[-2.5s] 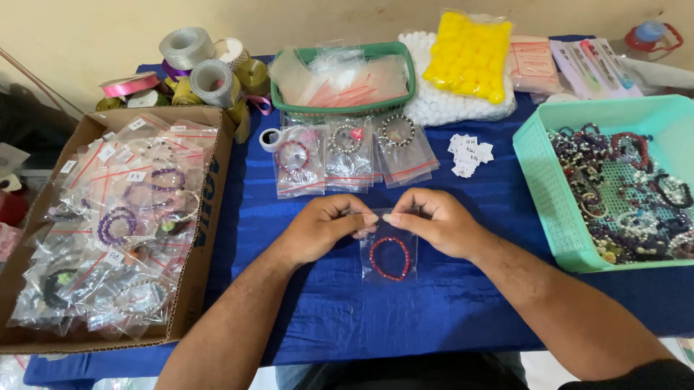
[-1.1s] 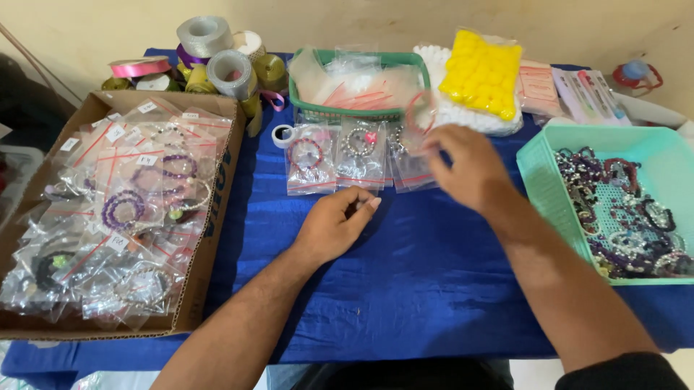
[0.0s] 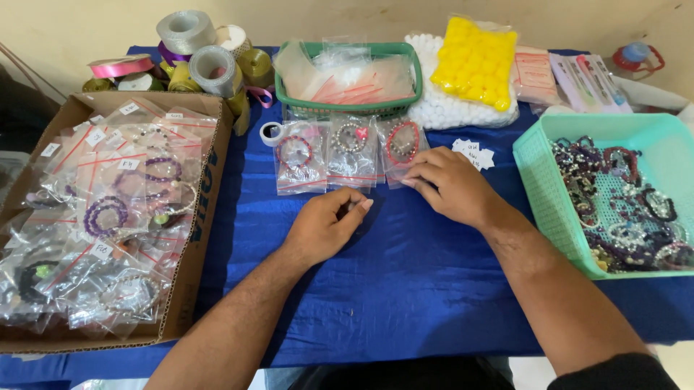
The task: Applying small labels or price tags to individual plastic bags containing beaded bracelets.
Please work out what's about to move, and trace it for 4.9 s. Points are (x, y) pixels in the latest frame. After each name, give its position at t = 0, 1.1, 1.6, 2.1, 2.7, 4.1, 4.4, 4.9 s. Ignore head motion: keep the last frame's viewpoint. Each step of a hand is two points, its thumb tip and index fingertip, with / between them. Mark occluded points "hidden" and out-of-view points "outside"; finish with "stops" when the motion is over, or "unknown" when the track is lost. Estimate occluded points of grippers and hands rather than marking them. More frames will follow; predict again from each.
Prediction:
bag with red bead bracelet: (403, 146) (413, 144) (413, 147) (413, 147) (411, 148) (406, 173) (382, 223) (378, 257)
left hand: (369, 206)/(364, 209) (369, 207)/(364, 210) (370, 209)/(364, 212) (370, 208)/(365, 211) (370, 210)/(365, 213) (366, 210)/(365, 208) (380, 228)/(370, 201) (365, 222)/(375, 212)
right hand: (412, 188)/(409, 180) (413, 193)/(408, 171) (408, 188)/(409, 179) (421, 183)/(408, 179) (401, 181)/(408, 176) (410, 170)/(419, 162) (384, 207)/(402, 205) (480, 161)/(486, 153)

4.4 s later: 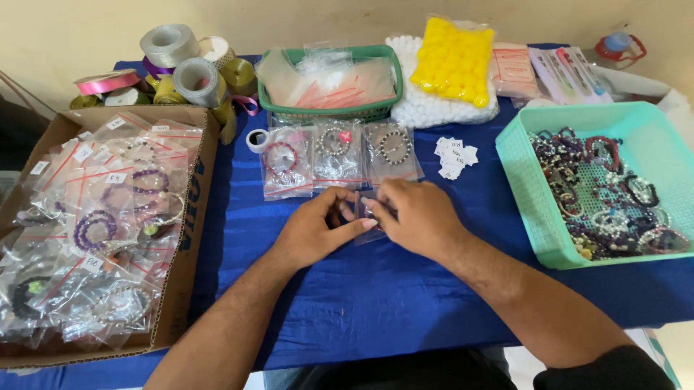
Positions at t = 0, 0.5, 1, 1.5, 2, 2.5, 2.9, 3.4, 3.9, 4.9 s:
bag with red bead bracelet: (369, 222) (366, 256) (361, 261) (361, 262) (361, 262) (361, 262) (361, 262) (361, 262) (360, 253) (364, 245)
small white label: hidden hidden hidden hidden hidden hidden hidden hidden (399, 173) (372, 212)
left hand: (367, 228)/(356, 202) (352, 222)/(361, 212) (360, 229)/(361, 211) (354, 228)/(361, 209) (351, 228)/(359, 210) (352, 227)/(360, 210) (351, 226)/(359, 208) (352, 225)/(359, 208) (350, 211)/(353, 188) (355, 212)/(357, 186)
right hand: (369, 206)/(388, 204) (463, 158)/(469, 150) (447, 167)/(464, 155) (451, 166)/(466, 154) (449, 166)/(463, 155) (452, 155)/(465, 152) (449, 156)/(461, 153) (443, 153)/(453, 152) (404, 173)/(403, 163) (385, 206)/(381, 204)

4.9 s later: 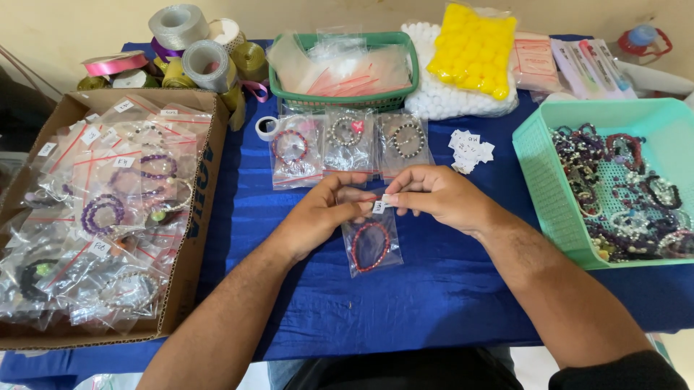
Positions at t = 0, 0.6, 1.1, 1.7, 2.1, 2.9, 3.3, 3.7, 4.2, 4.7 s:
bag with red bead bracelet: (371, 238) (373, 243) (369, 248) (369, 251) (371, 251) (381, 247) (380, 249) (378, 252) (301, 198) (148, 145)
small white label: (380, 206) (380, 212) (376, 217) (374, 218) (371, 217) (374, 216) (373, 213) (372, 218) (297, 164) (115, 117)
left hand: (363, 205)/(365, 179) (364, 210)/(367, 184) (366, 215)/(369, 188) (364, 217)/(366, 190) (363, 217)/(367, 190) (366, 206)/(371, 192) (371, 213)/(369, 215) (370, 213)/(370, 218) (290, 152)/(292, 151) (135, 131)/(100, 105)
right hand: (393, 200)/(389, 198) (388, 203)/(386, 201) (385, 207)/(382, 204) (473, 140)/(478, 138) (467, 148)/(475, 144) (376, 215)/(381, 224) (376, 225)/(377, 226) (371, 228)/(373, 228) (390, 209)/(375, 206) (397, 208)/(381, 217)

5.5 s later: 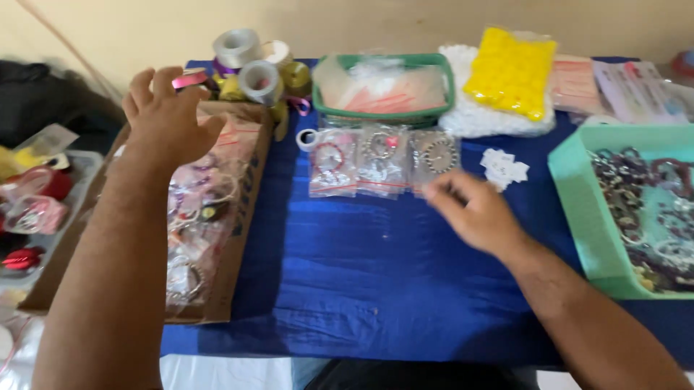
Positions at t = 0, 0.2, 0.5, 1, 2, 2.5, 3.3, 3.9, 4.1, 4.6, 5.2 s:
bag with black-and-white bead bracelet: (436, 160) (436, 160) (436, 160) (436, 160) (443, 162) (420, 195) (417, 222) (418, 223) (417, 225) stops
small white label: (192, 115) (197, 113) (206, 109) stops
small white label: hidden hidden hidden hidden hidden (459, 171) (428, 191) (427, 190) (425, 191) (423, 193) (420, 194)
left hand: (221, 126)/(207, 97) (300, 101)/(287, 88) (420, 154)/(410, 121) (429, 159)/(421, 132) (436, 163)/(428, 154) (402, 207)/(409, 179) (411, 201)/(424, 199) (418, 204)/(430, 196) (419, 205)/(428, 199) (413, 205)/(422, 205) (414, 205)/(421, 204)
right hand: (430, 194)/(430, 193) (491, 153)/(502, 143) (498, 168)/(509, 159) (492, 170)/(508, 160) (493, 152)/(510, 154) (469, 163)/(462, 169) (438, 187)/(434, 188) (429, 191)/(439, 189) (427, 193)/(441, 189) (429, 191)/(438, 166) (426, 190)/(424, 194)

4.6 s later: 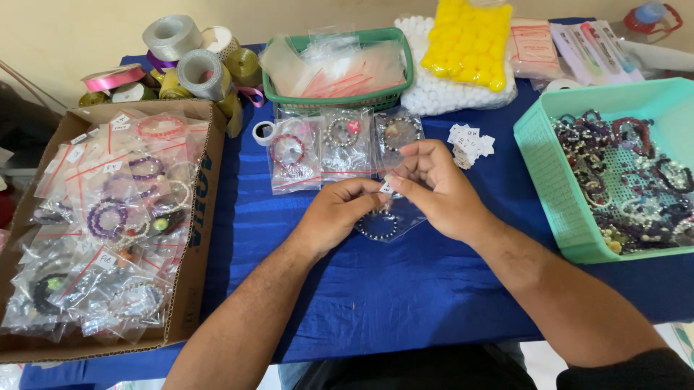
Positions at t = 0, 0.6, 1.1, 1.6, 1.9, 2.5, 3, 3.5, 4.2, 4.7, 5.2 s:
bag with black-and-white bead bracelet: (385, 218) (384, 223) (381, 226) (382, 223) (384, 224) (386, 220) (212, 98) (195, 119) (171, 150) stops
small white label: (387, 187) (385, 188) (384, 189) (384, 185) (389, 187) (386, 188) hidden hidden (160, 124) stops
left hand: (381, 198)/(390, 197) (382, 199)/(390, 197) (382, 196)/(386, 203) (381, 193)/(387, 198) (384, 196)/(389, 201) (382, 192)/(387, 197) (200, 91)/(203, 98) (184, 81)/(152, 61) (403, 192)/(401, 178) stops
right hand: (395, 183)/(403, 155) (392, 182)/(391, 185) (395, 185)/(394, 191) (397, 176)/(397, 182) (400, 172)/(400, 182) (407, 173)/(400, 177) (417, 173)/(408, 184) (417, 158)/(429, 157) (477, 142)/(485, 131) (465, 147)/(471, 130) (472, 139)/(479, 136)

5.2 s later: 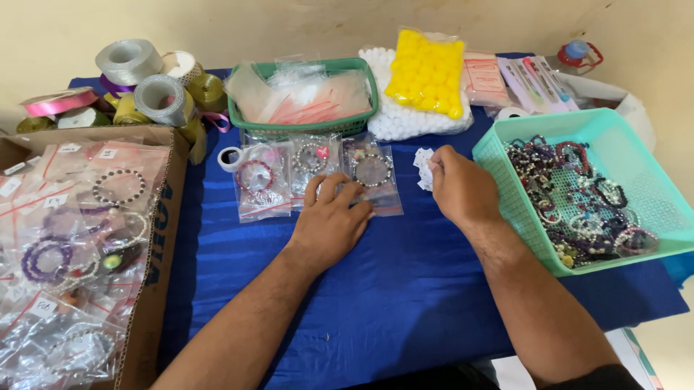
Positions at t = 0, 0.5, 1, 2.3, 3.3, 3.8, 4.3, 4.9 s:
bag with dark and silver bead bracelet: (373, 178) (373, 178) (373, 178) (372, 216) (371, 217) (369, 218) stops
small white label: hidden hidden (431, 167) (397, 177) (377, 187) (375, 188) (377, 193) (371, 191)
left hand: (368, 219)/(366, 208) (369, 220)/(366, 207) (368, 219)/(366, 207) (347, 175)/(359, 184) (363, 189)/(361, 188) (370, 194)/(361, 183) (369, 198)/(362, 179) (366, 196)/(362, 174)
right hand: (432, 166)/(438, 163) (432, 165)/(436, 163) (430, 168)/(437, 161) (407, 174)/(398, 172) (386, 184)/(386, 182) (383, 189)/(387, 184) (392, 187)/(398, 172) (384, 189)/(380, 192)

